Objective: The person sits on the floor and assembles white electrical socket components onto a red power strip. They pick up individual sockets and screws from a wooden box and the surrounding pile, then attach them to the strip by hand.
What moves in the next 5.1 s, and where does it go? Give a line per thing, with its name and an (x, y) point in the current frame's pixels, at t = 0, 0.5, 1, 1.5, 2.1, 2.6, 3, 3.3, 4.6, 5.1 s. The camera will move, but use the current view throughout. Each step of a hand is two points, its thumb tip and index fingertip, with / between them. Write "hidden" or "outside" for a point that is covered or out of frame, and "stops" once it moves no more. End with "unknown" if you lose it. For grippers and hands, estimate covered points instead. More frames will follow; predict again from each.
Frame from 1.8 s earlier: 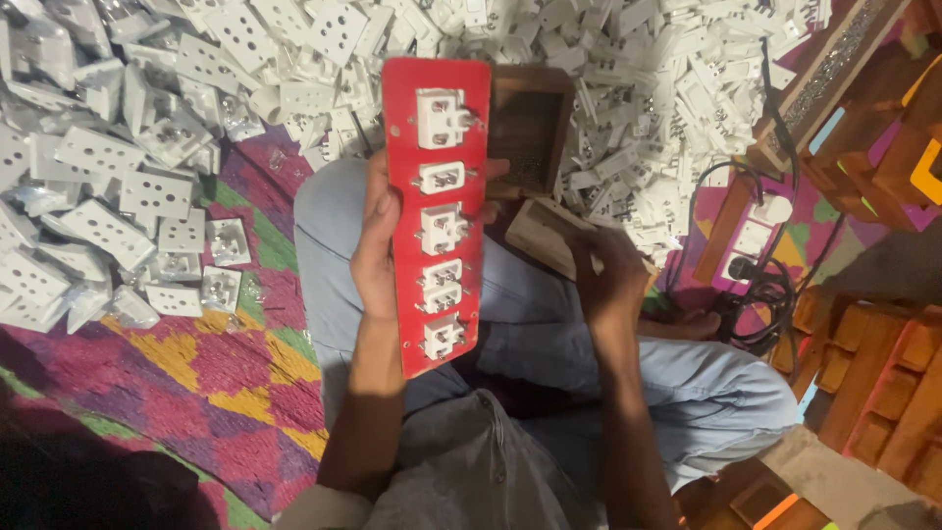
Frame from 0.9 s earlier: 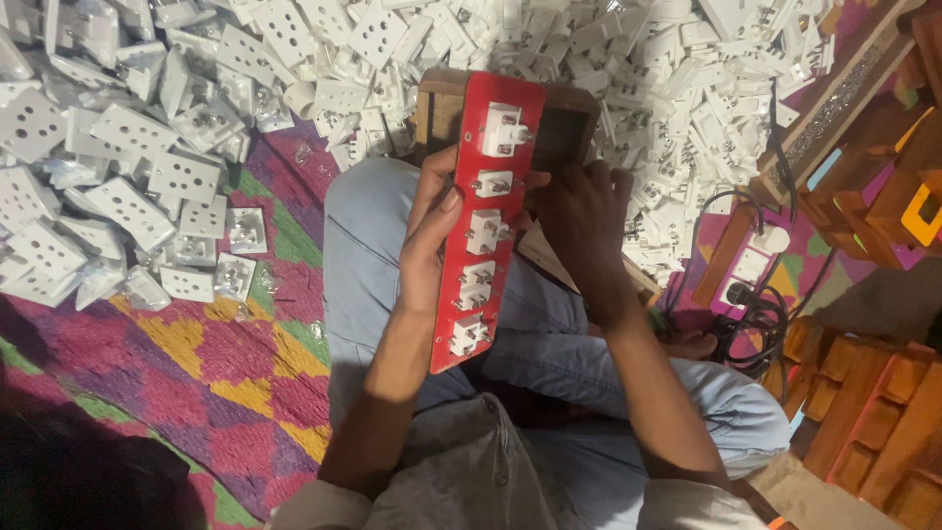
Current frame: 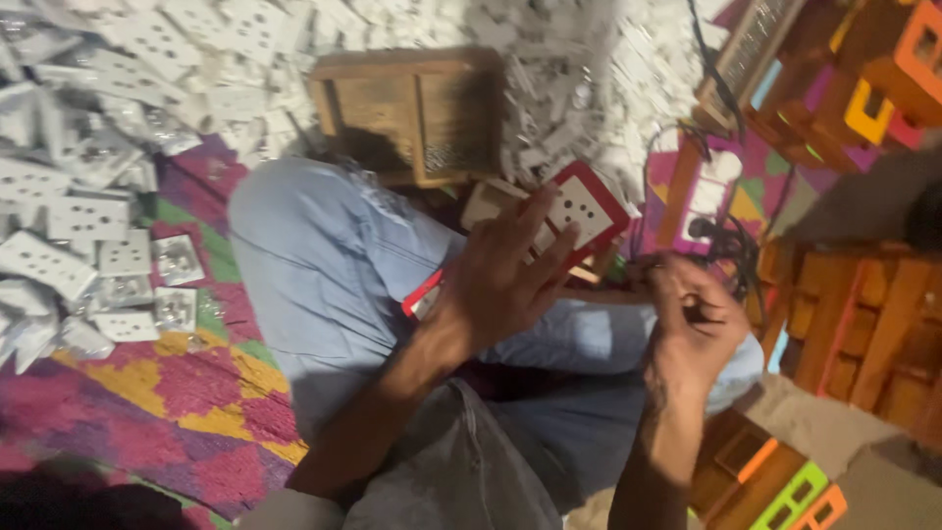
red power strip panel with white sockets: (518, 246) (541, 280) (537, 276) (542, 264) (457, 237) (475, 212) (522, 164) (534, 151) (636, 288) (655, 300)
left hand: (567, 266)/(573, 223) (575, 300)/(603, 264) (573, 293)/(599, 259) (575, 282)/(588, 234) (414, 205)/(429, 134) (439, 180)/(446, 121) (497, 128)/(491, 89) (512, 115)/(503, 74) (656, 252)/(652, 209) (677, 269)/(675, 227)
right hand: (659, 273)/(663, 262) (620, 283)/(624, 271) (615, 269)/(629, 265) (609, 265)/(611, 254) (560, 237)/(560, 231) (623, 242)/(623, 235) (602, 233)/(585, 213) (601, 224)/(587, 204) (721, 241)/(733, 230) (738, 249)/(745, 243)

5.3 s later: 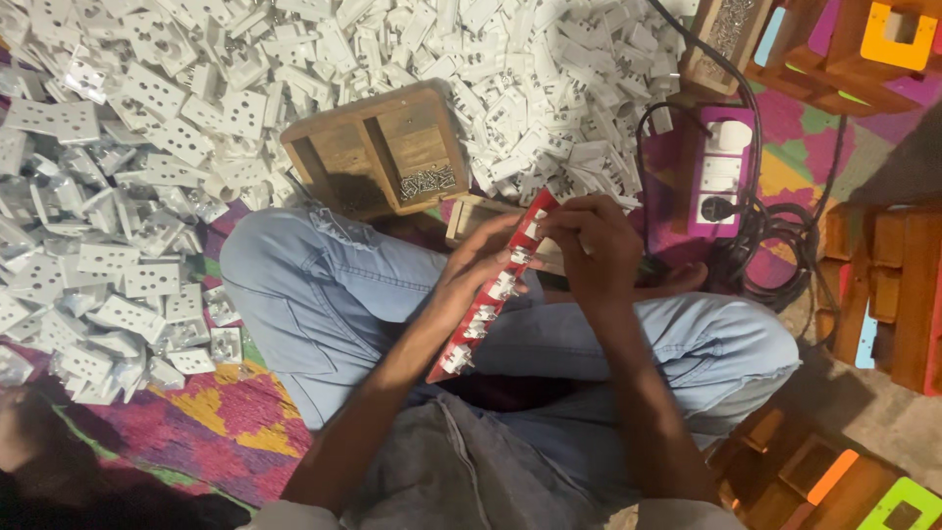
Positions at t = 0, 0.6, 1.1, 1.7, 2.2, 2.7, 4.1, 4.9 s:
left hand: (506, 252)/(519, 216) (508, 250)/(519, 214) (503, 248)/(515, 209) (509, 253)/(520, 211) (521, 264)/(530, 226) (503, 259)/(515, 221) stops
right hand: (547, 224)/(550, 220) (542, 223)/(550, 213) (535, 221)/(542, 208) (534, 208)/(550, 201) (578, 201)/(554, 185) (556, 203)/(533, 180) (536, 206)/(525, 179) (546, 202)/(528, 177)

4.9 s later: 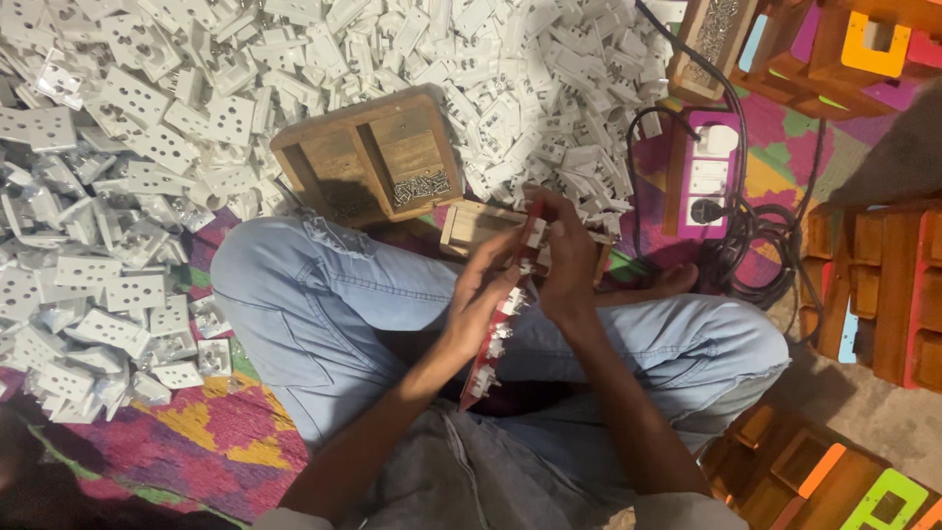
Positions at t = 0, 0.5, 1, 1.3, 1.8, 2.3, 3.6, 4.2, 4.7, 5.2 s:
red power strip panel with white sockets: (505, 302) (503, 300) (501, 300) (499, 301) (507, 300) (511, 305) (547, 262) (521, 248) stops
left hand: (513, 273)/(518, 230) (512, 273)/(516, 230) (511, 274)/(514, 231) (513, 274)/(512, 230) (518, 276)/(516, 230) (528, 277)/(526, 232) (489, 279)/(502, 204) (463, 267)/(479, 190) (465, 247)/(491, 207) (464, 252)/(499, 197)
right hand: (553, 217)/(534, 192) (549, 220)/(533, 191) (542, 224)/(534, 188) (537, 227)/(532, 191) (544, 220)/(542, 182) (551, 217)/(539, 200) (606, 304)/(612, 242) (568, 288)/(584, 229) stops

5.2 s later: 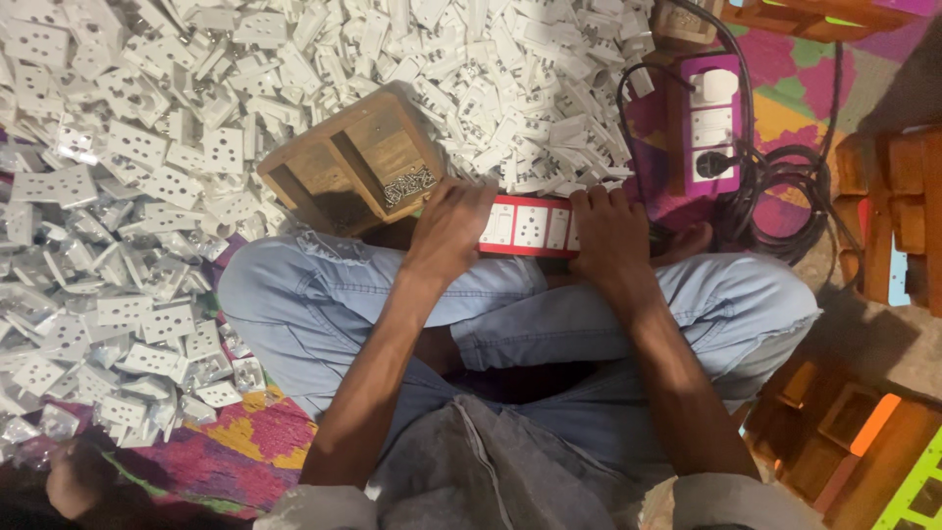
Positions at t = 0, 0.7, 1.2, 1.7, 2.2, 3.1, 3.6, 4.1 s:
left hand: (468, 238)/(491, 181) (461, 235)/(487, 187) (464, 234)/(493, 191) (449, 225)/(475, 167) (449, 229)/(472, 175) (454, 232)/(481, 181) (452, 229)/(470, 192) (451, 232)/(464, 204)
right hand: (577, 259)/(577, 203) (577, 260)/(575, 206) (554, 255)/(560, 210) (552, 247)/(552, 203) (558, 249)/(552, 207) (596, 260)/(610, 196) (598, 258)/(608, 202) (598, 255)/(603, 200)

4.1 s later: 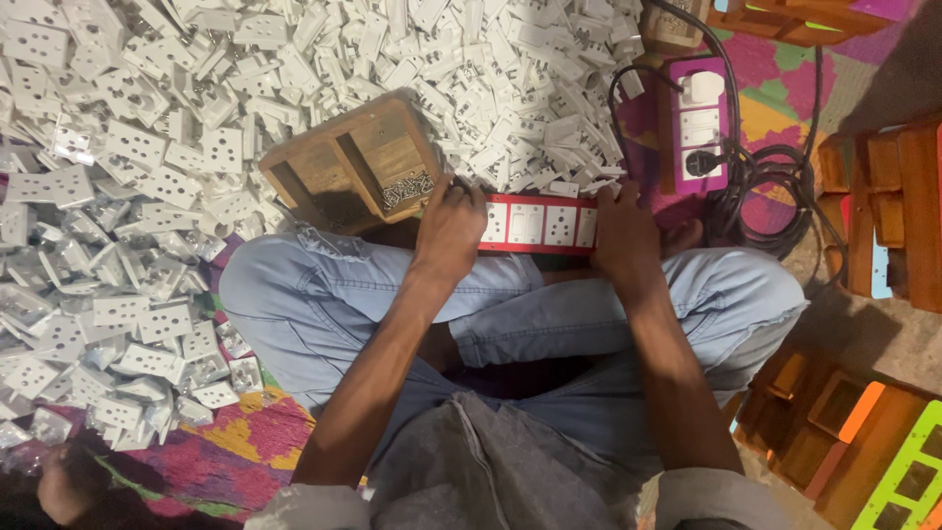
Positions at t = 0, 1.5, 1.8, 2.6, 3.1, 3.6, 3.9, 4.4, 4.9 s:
red power strip panel with white sockets: (528, 224) (551, 217) (549, 216) (549, 215) (568, 190) (515, 215) (478, 231) (469, 253) (468, 252)
left hand: (458, 225)/(470, 199) (523, 205)/(496, 161) (523, 206)/(498, 172) (549, 242)/(565, 192) (565, 225)/(558, 159) (514, 245)/(511, 229) (462, 242)/(460, 197) (409, 232)/(451, 208) (405, 226)/(452, 205)
right hand: (599, 247)/(603, 194) (528, 212)/(556, 185) (561, 169)/(568, 171) (641, 139)/(642, 139) (724, 118)/(709, 126) (513, 235)/(535, 169) (480, 259)/(502, 194) (446, 266)/(477, 184) (449, 266)/(476, 188)

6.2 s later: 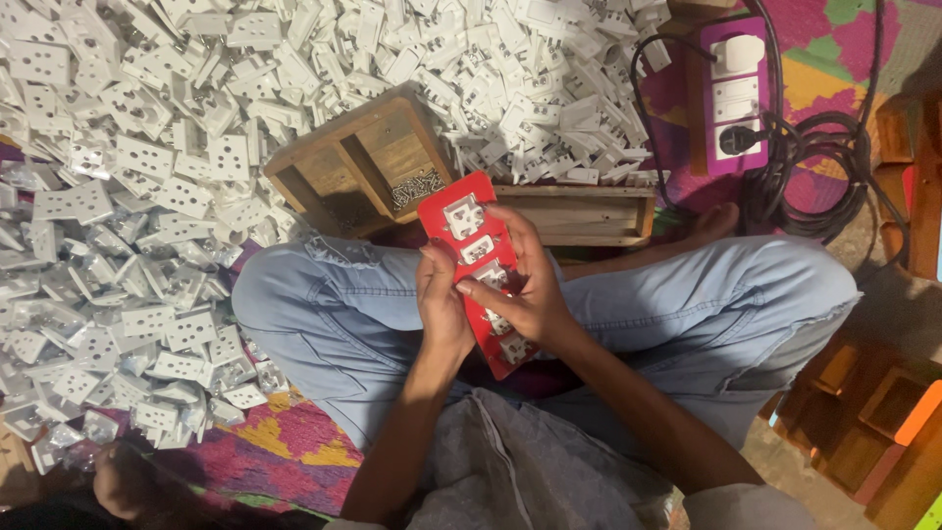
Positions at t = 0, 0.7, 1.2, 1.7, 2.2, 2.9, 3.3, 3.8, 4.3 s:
red power strip panel with white sockets: (484, 274) (486, 271) (484, 274) (484, 275) (488, 267) (493, 271) (506, 269) (522, 288) (521, 285)
left hand: (425, 246)/(461, 224) (425, 247)/(462, 229) (428, 248)/(463, 229) (430, 247)/(464, 228) (455, 246)/(452, 211) (500, 261)/(484, 207) (517, 272)/(502, 216) (534, 290)/(524, 234) (530, 285)/(521, 230)
right hand: (466, 287)/(489, 207) (467, 289)/(495, 210) (467, 289)/(494, 213) (465, 288)/(491, 217) (473, 267)/(507, 213) (498, 259)/(509, 219) (529, 232)/(545, 188) (547, 218)/(542, 176) (542, 217)/(534, 171)

